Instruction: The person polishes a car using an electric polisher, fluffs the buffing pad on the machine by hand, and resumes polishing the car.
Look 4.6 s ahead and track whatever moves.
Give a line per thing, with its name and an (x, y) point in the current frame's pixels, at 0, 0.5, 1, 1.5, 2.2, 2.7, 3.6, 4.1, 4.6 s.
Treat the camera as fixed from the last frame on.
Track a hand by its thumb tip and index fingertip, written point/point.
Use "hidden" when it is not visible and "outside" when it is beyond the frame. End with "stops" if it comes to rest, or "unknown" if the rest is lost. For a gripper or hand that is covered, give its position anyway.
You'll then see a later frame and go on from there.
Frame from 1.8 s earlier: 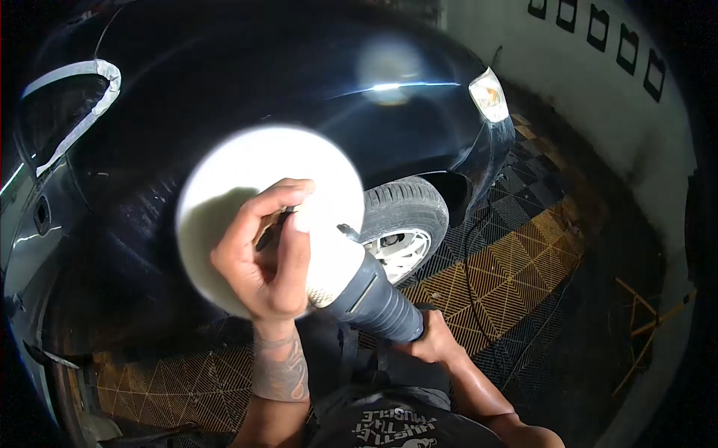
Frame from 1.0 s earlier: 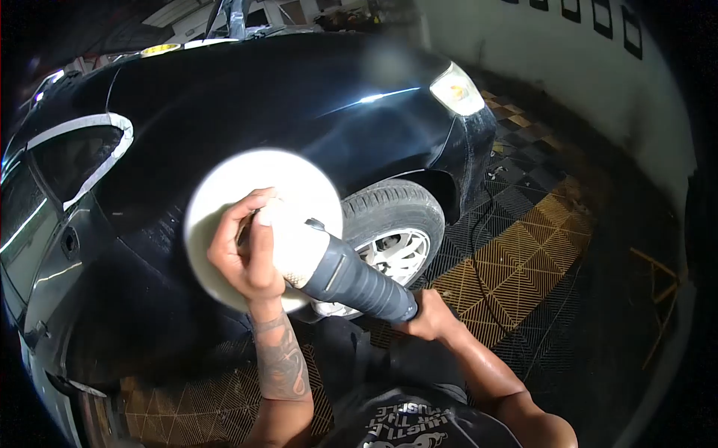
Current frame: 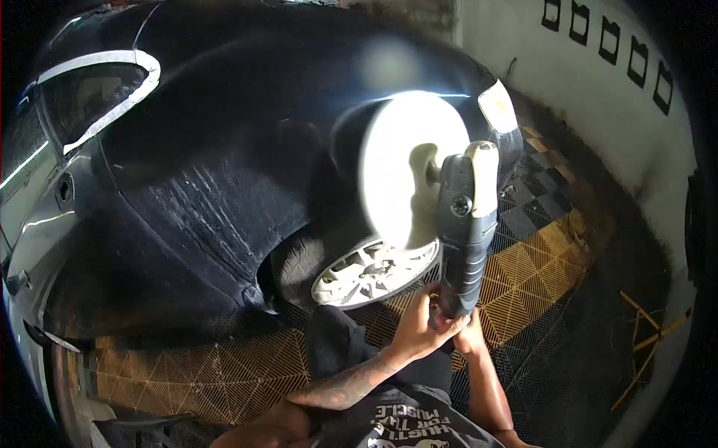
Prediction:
gray electric polisher: (468, 230) (375, 274) (454, 236) (368, 270) (464, 232) (338, 268) (321, 282) (317, 283) (339, 275)
white wool buffing pad: (412, 170) (309, 212) (389, 182) (301, 214) (408, 176) (261, 210) (251, 211) (255, 217) (281, 207)
left hand: (462, 313)/(447, 289) (411, 322)/(407, 293) (471, 290)/(476, 264) (400, 322)/(405, 287) (477, 280)/(469, 264) (354, 319)/(350, 277) (340, 322)/(342, 275) (347, 326)/(351, 281) (360, 319)/(369, 282)
right hand: (441, 318)/(442, 309) (401, 372)/(402, 352) (439, 358)/(440, 347) (399, 378)/(398, 364) (433, 354)/(432, 341) (369, 360)/(370, 351) (361, 361)/(361, 345) (368, 368)/(368, 353) (371, 371)/(373, 357)

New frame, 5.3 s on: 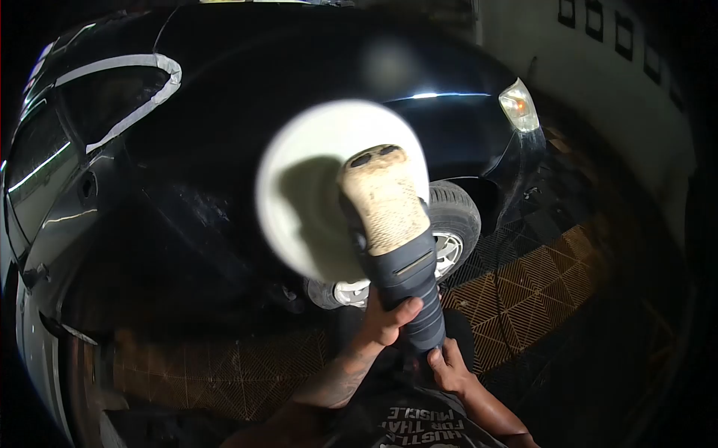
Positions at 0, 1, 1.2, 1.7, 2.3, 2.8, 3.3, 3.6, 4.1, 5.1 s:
gray electric polisher: (401, 255) (402, 259) (464, 232) (374, 267) (469, 236) (471, 236) (359, 273) (402, 273) (492, 227) (491, 219)
white wool buffing pad: (341, 190) (341, 194) (402, 175) (315, 206) (411, 180) (412, 180) (292, 213) (325, 215) (429, 178) (431, 169)
left hand: (419, 303)/(425, 276) (421, 302)/(427, 272) (477, 277)/(473, 261) (399, 315)/(404, 282) (483, 278)/(480, 262) (486, 280)/(483, 269) (386, 312)/(385, 283) (421, 313)/(419, 285) (502, 270)/(499, 264) (501, 263)/(499, 256)
right hand: (426, 354)/(417, 348) (415, 358)/(421, 340) (435, 341)/(445, 330) (413, 357)/(402, 358) (442, 348)/(444, 342) (440, 353)/(443, 343) (393, 367)/(396, 348) (418, 368)/(420, 346) (462, 352)/(467, 341) (459, 347)/(463, 334)

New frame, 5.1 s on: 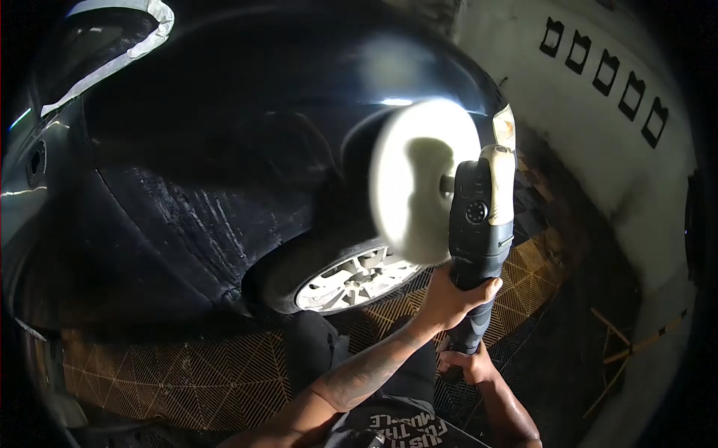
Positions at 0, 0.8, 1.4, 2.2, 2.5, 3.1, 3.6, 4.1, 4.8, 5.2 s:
gray electric polisher: (480, 237) (391, 277) (418, 252) (521, 223) (455, 251) (443, 187) (475, 162) (495, 171) (495, 157) (493, 152)
white wool buffing pad: (425, 181) (311, 205) (339, 192) (487, 171) (402, 170) (371, 96) (411, 86) (443, 105) (440, 87) (436, 80)
left hand: (497, 282)/(491, 274) (424, 322)/(417, 294) (471, 287)/(454, 248) (551, 243)/(534, 241) (512, 278)/(488, 276) (513, 203)/(481, 207) (546, 174)/(503, 178) (562, 163)/(530, 172) (562, 162)/(526, 166) (556, 166)/(521, 170)
right hand: (440, 358)/(442, 345) (406, 381)/(400, 354) (451, 334)/(451, 319) (490, 327)/(486, 335) (376, 411)/(375, 400) (323, 399)/(333, 397) (483, 316)/(468, 318) (469, 305)/(454, 323) (500, 286)/(481, 305) (519, 282)/(503, 296)

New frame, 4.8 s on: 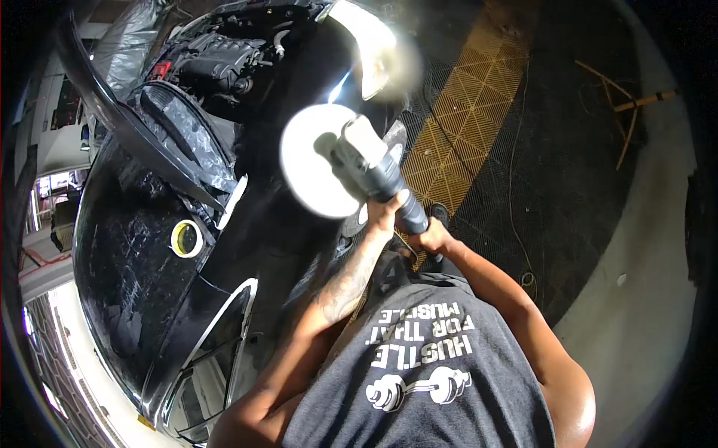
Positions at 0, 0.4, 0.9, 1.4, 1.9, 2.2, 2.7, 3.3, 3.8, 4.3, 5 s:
gray electric polisher: (379, 176) (376, 177) (388, 139) (376, 189) (390, 147) (388, 139) (373, 172) (377, 187) (381, 163) (377, 143) (364, 99)
white wool buffing pad: (325, 160) (322, 167) (336, 122) (325, 174) (336, 133) (336, 122) (322, 156) (326, 173) (324, 146) (316, 140) (305, 100)
left hand: (406, 195)/(395, 180) (405, 194)/(394, 182) (412, 158)/(403, 146) (403, 207)/(392, 193) (416, 167)/(404, 153) (412, 158)/(403, 144) (401, 192)/(390, 177) (406, 206)/(393, 189) (352, 173)/(334, 162) (345, 98)/(341, 86) (306, 60)/(306, 53)
right hand: (409, 240)/(414, 233) (414, 237)/(419, 229) (411, 211)/(413, 211) (406, 249)/(409, 243) (418, 215)/(423, 214) (411, 208)/(415, 210) (403, 236)/(406, 228) (411, 246)/(416, 239) (424, 217)/(430, 212) (426, 203)/(430, 197) (434, 145)/(436, 135)

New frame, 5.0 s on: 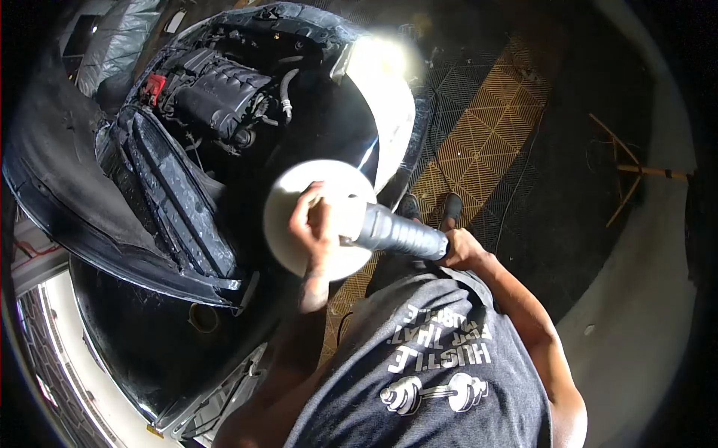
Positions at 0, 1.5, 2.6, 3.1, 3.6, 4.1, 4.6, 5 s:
gray electric polisher: (378, 227) (429, 80) (432, 132) (382, 218) (423, 194) (411, 198) (399, 208) (421, 149)
white wool buffing pad: (319, 220) (372, 101) (365, 135) (323, 222) (356, 188) (348, 191) (338, 204) (354, 155)
left hand: (325, 201)/(324, 186) (375, 49)/(369, 49) (392, 80)/(386, 74) (315, 202)/(311, 194) (384, 153)/(379, 146) (370, 157)/(366, 151) (339, 179)/(336, 171) (370, 103)/(367, 101)
right hand: (434, 260)/(438, 246) (497, 122)/(501, 117) (478, 191)/(484, 191) (455, 239)/(454, 224) (461, 237)/(461, 227) (456, 241)/(453, 230) (458, 237)/(455, 221) (478, 199)/(478, 181)

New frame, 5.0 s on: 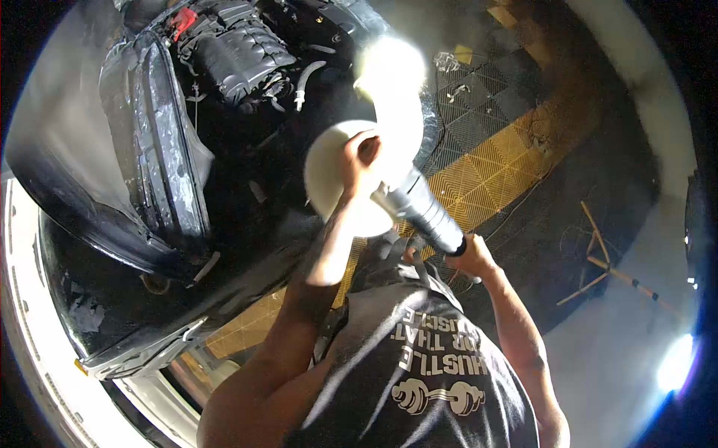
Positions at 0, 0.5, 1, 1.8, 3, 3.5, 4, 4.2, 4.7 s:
gray electric polisher: (412, 198) (401, 214) (418, 314) (384, 395) (419, 439) outside outside outside outside
white wool buffing pad: (348, 179) (337, 195) (353, 241) (345, 368) (368, 430) (390, 442) (351, 439) (366, 440) outside
left hand: (383, 140)/(381, 134) (360, 158)/(357, 149) (430, 301)/(433, 299) (307, 356)/(339, 363) outside/(366, 433) (341, 438)/(354, 425) (334, 439)/(359, 436) (341, 437)/(367, 438) outside
right hand: (445, 258)/(451, 241) (433, 268)/(444, 250) (410, 315)/(412, 264) (363, 408)/(386, 383) (393, 444)/(408, 423) outside/(406, 440) outside/(386, 438) outside/(387, 434) outside/(401, 430)

